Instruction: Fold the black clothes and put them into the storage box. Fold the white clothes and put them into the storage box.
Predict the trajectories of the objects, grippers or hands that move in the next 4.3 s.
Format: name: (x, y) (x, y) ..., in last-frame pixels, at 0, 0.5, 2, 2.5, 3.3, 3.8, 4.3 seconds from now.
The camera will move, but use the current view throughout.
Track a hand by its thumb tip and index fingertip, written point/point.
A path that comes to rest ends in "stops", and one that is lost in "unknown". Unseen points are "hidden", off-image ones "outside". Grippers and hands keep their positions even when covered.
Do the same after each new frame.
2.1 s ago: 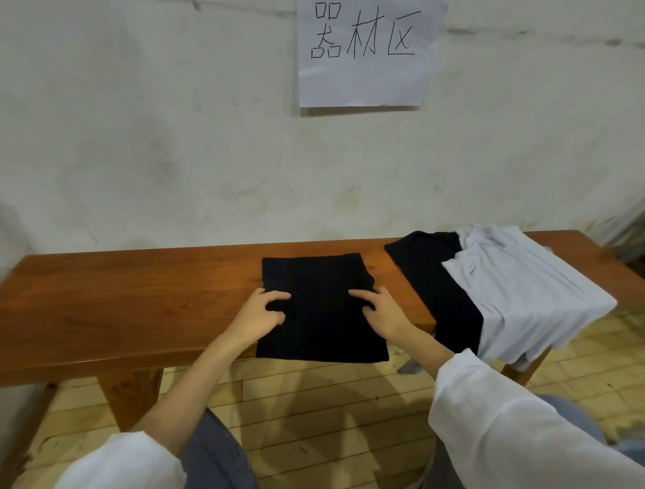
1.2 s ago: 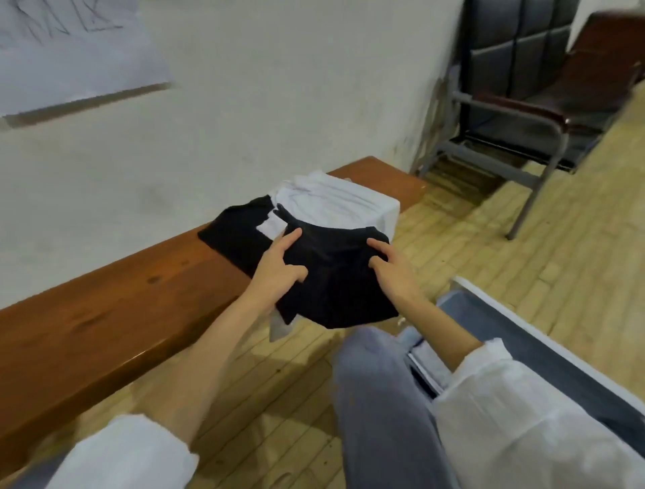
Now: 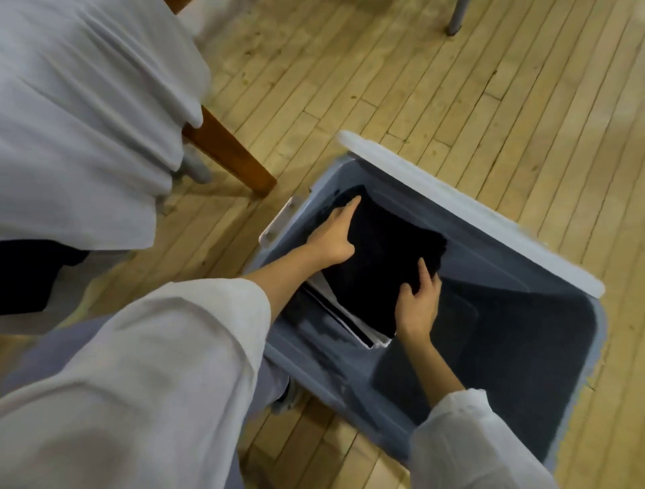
black folded garment: (383, 260) (370, 256) hidden hidden hidden hidden hidden
white tank top: (86, 121) (86, 121) (45, 67) (29, 52) outside outside outside
left hand: (342, 245)/(357, 195) (316, 268)/(329, 242) outside outside outside outside outside
right hand: (410, 283)/(424, 257) (366, 292)/(370, 266) outside outside outside outside outside

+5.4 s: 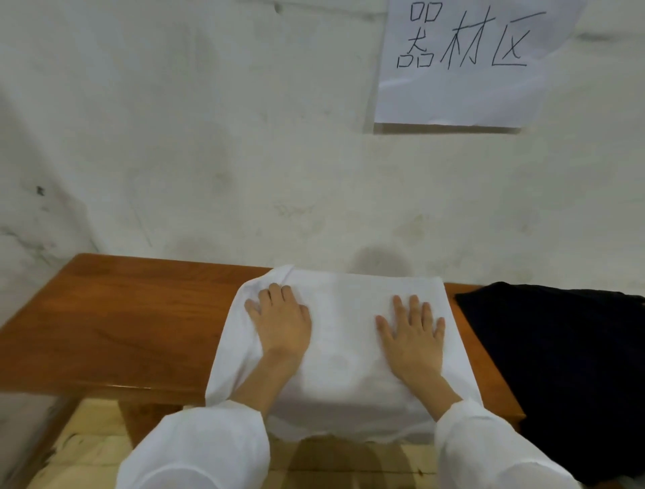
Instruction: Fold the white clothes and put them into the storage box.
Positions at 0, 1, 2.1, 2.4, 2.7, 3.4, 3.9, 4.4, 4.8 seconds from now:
white tank top: (345, 348) (343, 363) (345, 349) (343, 349) (344, 354) (356, 409) (365, 407) (359, 364) (347, 347)
left hand: (297, 301)/(282, 289) (281, 328)/(261, 296) (250, 422)/(245, 403) (259, 437)/(247, 428) (245, 444)/(238, 451) (232, 450)/(227, 443) (187, 360)/(195, 368) (198, 289)/(204, 303) (230, 274)/(227, 289)
right hand: (381, 317)/(400, 292) (406, 348)/(431, 321) (438, 445)/(446, 430) (434, 459)/(441, 453) (441, 471)/(444, 473) (504, 464)/(479, 454) (559, 397)/(559, 414) (522, 318)/(517, 325) (461, 296)/(464, 304)

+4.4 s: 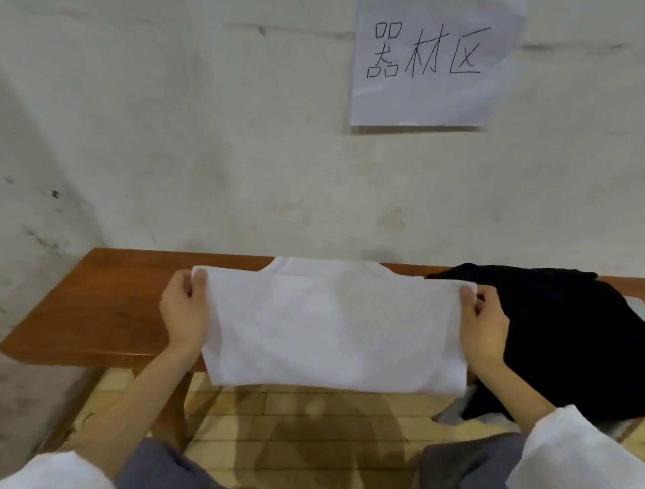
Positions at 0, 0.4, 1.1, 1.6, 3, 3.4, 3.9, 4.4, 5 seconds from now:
white tank top: (335, 328) (331, 322) (330, 320) (328, 325) (326, 354) (330, 362) (330, 313) (325, 314) (336, 320)
left hand: (201, 270)/(206, 283) (228, 262)/(226, 275) (295, 316)/(280, 288) (306, 404)/(312, 399) (174, 334)/(202, 342) (171, 336)/(205, 336) (217, 256)/(247, 267) (310, 301)/(317, 284) (312, 340)/(308, 319)
right hand: (469, 287)/(467, 294) (429, 275)/(433, 283) (364, 315)/(381, 293) (349, 377)/(349, 384) (509, 345)/(486, 357) (522, 334)/(491, 344) (444, 254)/(421, 268) (340, 317)/(349, 309) (352, 327)/(360, 309)

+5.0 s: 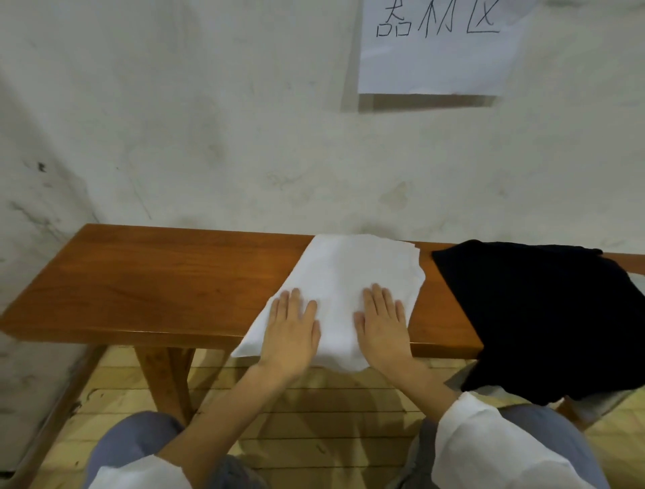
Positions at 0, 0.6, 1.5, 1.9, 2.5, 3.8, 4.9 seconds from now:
white tank top: (341, 297) (342, 307) (344, 316) (345, 339) (360, 242) (343, 299) (344, 286)
left hand: (317, 318)/(312, 296) (329, 295)/(333, 280) (327, 346)/(331, 299) (319, 315)/(312, 320) (309, 191)/(315, 187) (306, 259)/(306, 257) (338, 285)/(326, 264)
right hand: (357, 304)/(365, 286) (364, 302)/(373, 275) (368, 351)/(373, 298) (387, 328)/(386, 340) (422, 213)/(408, 212) (340, 268)/(328, 239) (353, 285)/(364, 260)

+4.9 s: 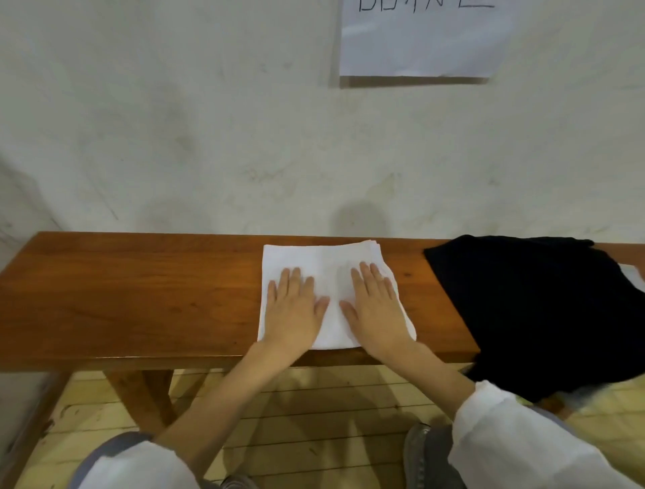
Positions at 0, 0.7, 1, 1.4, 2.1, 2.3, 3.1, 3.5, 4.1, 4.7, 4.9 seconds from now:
white tank top: (333, 292) (332, 300) (331, 303) (332, 307) outside outside outside outside outside outside outside
left hand: (326, 292)/(312, 269) (276, 286)/(257, 275) (280, 294)/(269, 300) (285, 295)/(288, 274) (606, 407)/(614, 350) outside outside outside outside outside outside
right hand: (342, 292)/(354, 263) (383, 298)/(398, 278) (383, 298)/(394, 305) (381, 301)/(371, 276) outside outside outside outside outside outside outside

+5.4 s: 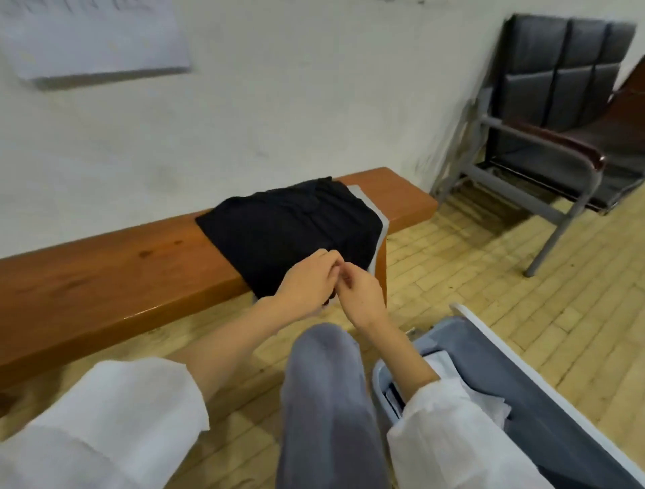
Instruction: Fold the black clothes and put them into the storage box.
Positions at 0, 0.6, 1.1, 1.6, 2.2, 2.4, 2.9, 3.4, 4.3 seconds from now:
black tank top: (292, 227) (309, 235) (311, 236) (257, 267) (286, 272) (284, 268) (158, 282) (231, 290) (283, 242)
grey tank top: (375, 217) (375, 217) (375, 217) (375, 217) (375, 217) (375, 217) (250, 236) (288, 229) (309, 191)
left hand: (337, 264)/(340, 266) (214, 238)/(224, 250) (201, 215)/(221, 235) (153, 233)/(155, 225) (261, 248)/(256, 236) (251, 243)/(239, 228) (65, 198)/(64, 191) (230, 244)/(231, 232) (252, 166)/(259, 171)
right hand: (338, 272)/(334, 282) (230, 255)/(234, 243) (214, 214)/(210, 212) (232, 254)/(236, 245) (254, 229)/(254, 233) (240, 230)/(232, 228) (221, 243)/(239, 239) (251, 236)/(259, 217) (273, 175)/(262, 191)

